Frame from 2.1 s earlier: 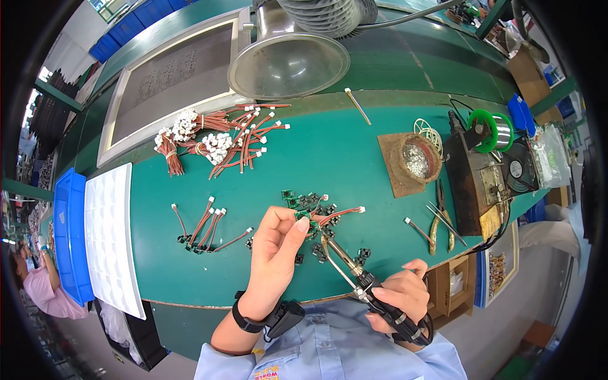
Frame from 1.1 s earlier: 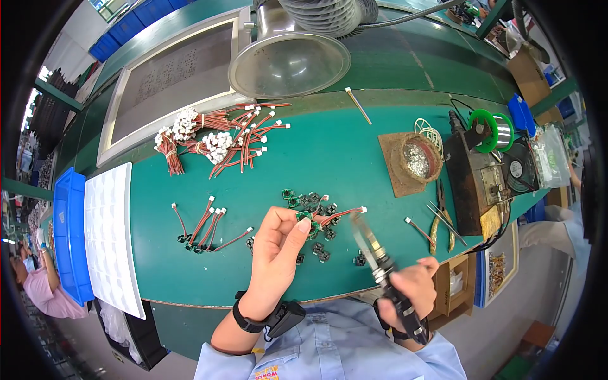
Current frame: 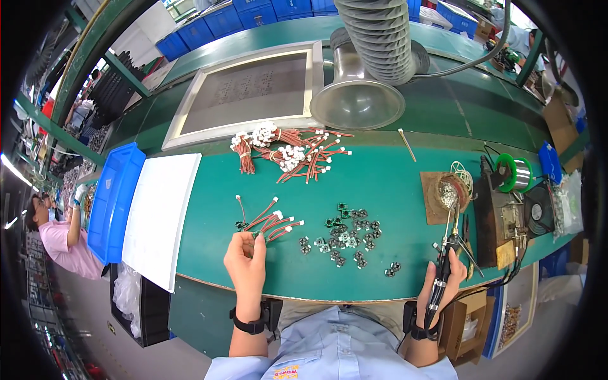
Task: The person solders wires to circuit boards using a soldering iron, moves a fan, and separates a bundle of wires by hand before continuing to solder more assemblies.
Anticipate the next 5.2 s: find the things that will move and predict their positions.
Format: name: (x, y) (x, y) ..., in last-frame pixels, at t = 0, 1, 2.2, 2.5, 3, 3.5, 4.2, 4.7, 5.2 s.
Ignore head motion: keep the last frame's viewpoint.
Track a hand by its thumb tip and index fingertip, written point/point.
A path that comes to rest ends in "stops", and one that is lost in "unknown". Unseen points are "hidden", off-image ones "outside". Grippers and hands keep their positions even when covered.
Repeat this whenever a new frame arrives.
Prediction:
soldering iron with black handle: (444, 266) hidden (495, 354) (491, 364) (500, 356) (499, 356) (501, 352) (500, 353) (504, 349)
black fan on cardboard base: (539, 211) (539, 211) (539, 211) (539, 211) (535, 226) (537, 219) (536, 194) (532, 197) (564, 150)
left hand: (261, 238)/(253, 237) (316, 307)/(314, 292) unknown
right hand: (433, 265)/(451, 249) (471, 288)/(485, 280) (498, 348)/(502, 349) (494, 358)/(498, 359) (500, 350)/(503, 352) (497, 352)/(503, 353) (500, 348)/(505, 349) (500, 348)/(505, 348) (503, 346)/(508, 344)

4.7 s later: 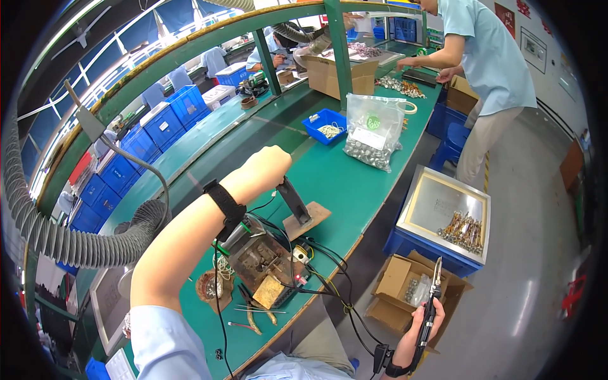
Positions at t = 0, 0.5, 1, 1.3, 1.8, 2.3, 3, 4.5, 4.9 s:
soldering iron with black handle: (429, 310) (426, 306) (398, 303) (377, 308) (294, 330) (249, 325) (254, 340) (215, 354) (217, 364)
black fan on cardboard base: (294, 201) (240, 157) (135, 288) (149, 315) (158, 302) (156, 308) (163, 317) stops
short red wire with white connector: (240, 326) (240, 326) (240, 326) (240, 326) (240, 326) (240, 326) (240, 326) hidden outside
left hand: (277, 182)/(277, 175) (210, 148)/(214, 139) (101, 292)/(98, 281) (127, 320)/(124, 310) (146, 316)/(142, 309) (142, 310)/(140, 305) (151, 332)/(143, 323) outside/(223, 379) outside/(212, 379)
right hand: (421, 309)/(433, 299) (417, 308)/(428, 297) (388, 308)/(400, 290) (368, 312)/(380, 293) (287, 337)/(295, 320) (247, 331)/(239, 320) (253, 351)/(245, 342) (216, 379)/(215, 360) outside/(207, 374)

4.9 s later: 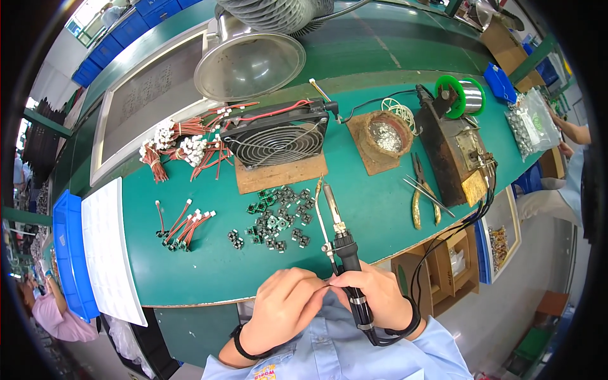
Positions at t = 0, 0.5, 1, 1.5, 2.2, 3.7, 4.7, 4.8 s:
soldering iron with black handle: (349, 258) (377, 246) (406, 223) (371, 230) (360, 251) (335, 241) (324, 249) (325, 249)
short red wire with white connector: (327, 283) (349, 278) (370, 251) (342, 268) (346, 274) (321, 282) (300, 294) (300, 294)
small green circuit board: (340, 238) (340, 238) (342, 237) (310, 275) (322, 288) (297, 285) stops
left hand: (321, 290)/(322, 281) (337, 280)/(340, 277) (340, 247)/(334, 233) (306, 279)/(308, 261) (323, 288)/(328, 274) (293, 285)/(302, 272) (287, 289)/(298, 275) (288, 289)/(298, 276)
right hand: (339, 290)/(335, 276) (358, 277)/(369, 265) (374, 252)/(398, 236) (340, 270)/(361, 245) (346, 286)/(339, 276) (313, 287)/(333, 261) (307, 295)/(316, 275) (307, 295)/(316, 275)

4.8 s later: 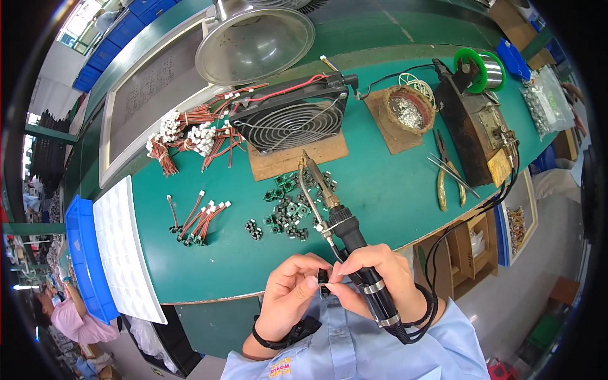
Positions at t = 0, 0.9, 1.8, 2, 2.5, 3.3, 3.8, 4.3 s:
soldering iron with black handle: (351, 237) (352, 237) (356, 238) (369, 230) (406, 248) (372, 280) stops
short red wire with white connector: (325, 285) (331, 286) (338, 286) (352, 274) (330, 212) (330, 213) hidden hidden
small green circuit board: (323, 280) (325, 284) (330, 287) (335, 286) (306, 240) (303, 240) hidden hidden
left hand: (312, 282)/(322, 267) (317, 284)/(326, 268) (322, 288)/(325, 275) (327, 289)/(325, 276) (303, 241)/(293, 238) (303, 242)/(293, 236) unknown
right hand: (333, 288)/(343, 267) (335, 289)/(349, 260) (342, 290)/(353, 265) (349, 281)/(359, 255) (389, 300)/(420, 250) (373, 303)/(377, 285) stops

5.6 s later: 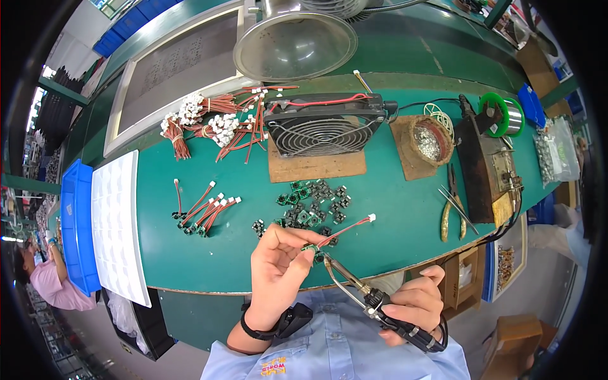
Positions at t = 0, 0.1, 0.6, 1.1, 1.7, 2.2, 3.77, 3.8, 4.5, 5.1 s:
soldering iron with black handle: (378, 303) (377, 302) (372, 303) (437, 227) (377, 302) (375, 302) (407, 235) stops
short red wire with white connector: (347, 229) (346, 229) (352, 236) (358, 242) (347, 229) (348, 231) (325, 265) stops
small green circuit board: (314, 252) (314, 252) (317, 258) (320, 263) (315, 252) (316, 254) (296, 266) stops
bundle of red wires with white connectors: (176, 136) (176, 136) (176, 136) (176, 136) (176, 136) (176, 136) (176, 136) (176, 136) (182, 136) (166, 176)
right hand: (375, 330)/(382, 309) (373, 328)/(379, 309) (368, 328)/(374, 309) (421, 226)/(442, 205) (373, 329)/(379, 308) (371, 328)/(376, 310) (385, 245)/(394, 242) stops

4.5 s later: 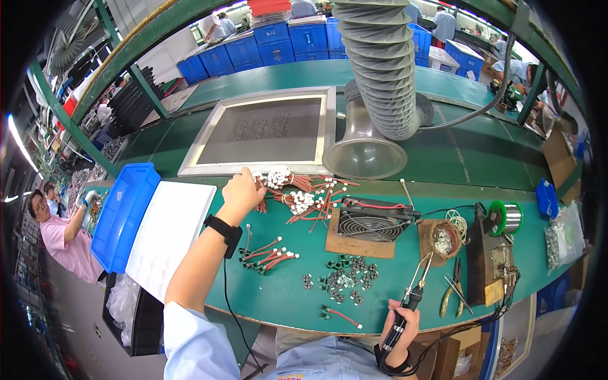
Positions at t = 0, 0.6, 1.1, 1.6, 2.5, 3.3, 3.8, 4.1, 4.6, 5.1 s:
soldering iron with black handle: (411, 302) (413, 305) (435, 304) (462, 283) (467, 298) (455, 329) (488, 339) (493, 333) (517, 271) (491, 219)
bundle of red wires with white connectors: (257, 192) (256, 219) (387, 307) (412, 298) hidden (366, 259) (409, 271) (410, 277) stops
pale rubber band: hidden hidden hidden hidden hidden (389, 331) (443, 344) (452, 334) (479, 270) (477, 212)
left hand: (264, 188)/(246, 178) (258, 226)/(264, 210) (389, 322)/(385, 295) (405, 307)/(411, 291) (390, 297)/(399, 299) (370, 239)/(373, 255) (401, 284)/(399, 265) (399, 296)/(400, 265) (374, 321)/(383, 282) (315, 328)/(315, 310)
right hand: (394, 312)/(399, 309) (394, 314)/(401, 312) (400, 321)/(417, 319) (436, 295)/(455, 286) (438, 317)/(455, 308) (421, 343)/(440, 347) (462, 347)/(474, 352) (469, 337)/(481, 341) (494, 273)/(504, 274) (482, 221)/(487, 215)

